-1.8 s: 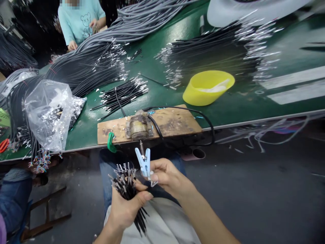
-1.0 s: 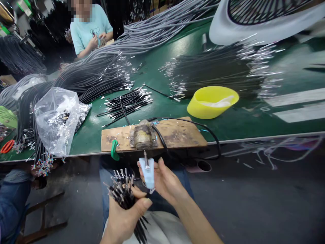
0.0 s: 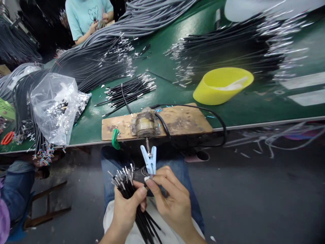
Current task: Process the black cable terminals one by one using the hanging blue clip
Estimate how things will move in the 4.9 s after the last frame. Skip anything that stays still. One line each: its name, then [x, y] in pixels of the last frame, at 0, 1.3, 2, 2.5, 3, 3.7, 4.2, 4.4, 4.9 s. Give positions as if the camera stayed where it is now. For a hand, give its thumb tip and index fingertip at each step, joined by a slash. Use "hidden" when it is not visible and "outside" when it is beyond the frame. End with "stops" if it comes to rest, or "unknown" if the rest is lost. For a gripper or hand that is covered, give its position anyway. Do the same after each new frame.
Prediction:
left hand: [144, 187]/[143, 190] [149, 195]/[142, 193] [147, 190]/[142, 188] [147, 197]/[138, 184] [146, 191]/[144, 193] [147, 191]/[148, 194] [149, 190]/[148, 194] [146, 186]/[147, 194] [148, 191]/[148, 192]
right hand: [150, 177]/[150, 190] [155, 148]/[143, 157] [163, 148]/[155, 161] [142, 183]/[141, 187] [151, 182]/[143, 186] [158, 188]/[154, 191] [164, 180]/[157, 173] [155, 192]/[149, 186] [158, 159]/[153, 166]

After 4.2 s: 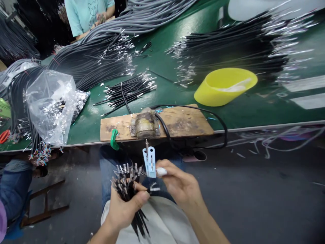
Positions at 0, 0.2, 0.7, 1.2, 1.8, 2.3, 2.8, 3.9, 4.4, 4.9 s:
bundle of short black cables: [129, 192] [129, 192] [124, 193] [126, 190] [126, 191] [127, 192] [128, 188] [124, 187] [123, 189] [129, 190]
left hand: [146, 192]/[146, 195] [144, 189]/[144, 195] [145, 193]/[145, 193] [140, 183]/[136, 189] [143, 186]/[141, 190] [142, 187]/[139, 192] [143, 184]/[140, 191] [145, 183]/[145, 186] [138, 186]/[135, 182] unknown
right hand: [162, 182]/[155, 175] [152, 195]/[146, 189] [156, 160]/[152, 167] [153, 188]/[149, 182] [151, 186]/[149, 194] [159, 180]/[149, 177] [151, 187]/[148, 192] [156, 147]/[140, 155] [137, 179]/[137, 179] [141, 172]/[138, 179]

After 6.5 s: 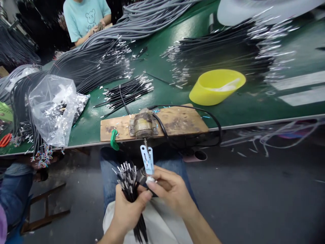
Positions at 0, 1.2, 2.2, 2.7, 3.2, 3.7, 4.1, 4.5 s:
bundle of short black cables: [131, 192] [127, 190] [126, 185] [130, 193] [130, 195] [133, 195] [130, 194] [128, 193]
left hand: [148, 190]/[143, 195] [148, 190]/[143, 191] [145, 180]/[145, 183] [147, 189]/[146, 192] [144, 189]/[140, 191] [149, 190]/[143, 195] [150, 193]/[152, 203] [145, 191]/[144, 192]
right hand: [145, 179]/[148, 189] [149, 180]/[151, 178] [154, 146]/[138, 154] [147, 184]/[151, 187] [148, 182]/[142, 187] [152, 181]/[150, 189] [153, 185]/[149, 190] [157, 179]/[161, 185]

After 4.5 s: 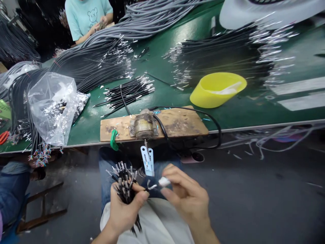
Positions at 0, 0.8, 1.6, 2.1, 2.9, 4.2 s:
bundle of short black cables: [127, 193] [128, 192] [120, 190] [125, 183] [129, 195] [126, 189]
left hand: [144, 192]/[142, 192] [143, 189]/[142, 195] [142, 189]/[139, 190] [146, 179]/[146, 187] [144, 194]/[136, 187] [147, 190]/[142, 191]
right hand: [156, 180]/[161, 186] [155, 195]/[148, 185] [147, 149]/[146, 163] [153, 146]/[139, 155] [145, 180]/[143, 190] [148, 169]/[146, 172]

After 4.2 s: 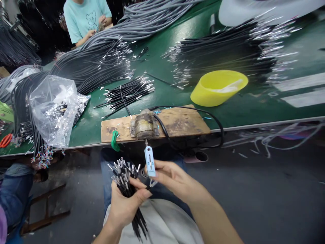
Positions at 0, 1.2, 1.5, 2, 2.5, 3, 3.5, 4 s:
bundle of short black cables: [127, 190] [124, 189] [124, 189] [125, 195] [127, 190] [127, 194] [120, 191] [127, 190]
left hand: [149, 191]/[144, 192] [137, 179]/[139, 181] [135, 182]/[142, 183] [146, 192]/[143, 192] [137, 184]/[133, 186] [145, 189]/[141, 192] [136, 184]/[136, 185] [140, 188]/[137, 194]
right hand: [149, 169]/[147, 173] [137, 196]/[123, 203] [140, 186]/[136, 189] [138, 184]/[140, 187] [148, 174]/[142, 179] [143, 177]/[145, 184] [151, 181]/[151, 182] [144, 183]/[140, 183]

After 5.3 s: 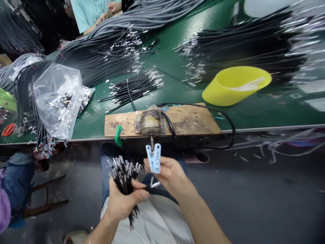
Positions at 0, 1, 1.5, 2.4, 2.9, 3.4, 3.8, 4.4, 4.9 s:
bundle of short black cables: [125, 185] [127, 188] [126, 185] [129, 191] [129, 190] [129, 191] [135, 189] [134, 187] [128, 187]
left hand: [149, 191]/[145, 190] [149, 188]/[146, 187] [135, 175]/[142, 176] [145, 190]/[141, 187] [144, 186]/[144, 187] [147, 190]/[151, 195] [146, 184]/[148, 191] [152, 186]/[149, 196] [153, 193]/[148, 191]
right hand: [150, 163]/[151, 168] [187, 192]/[172, 188] unknown

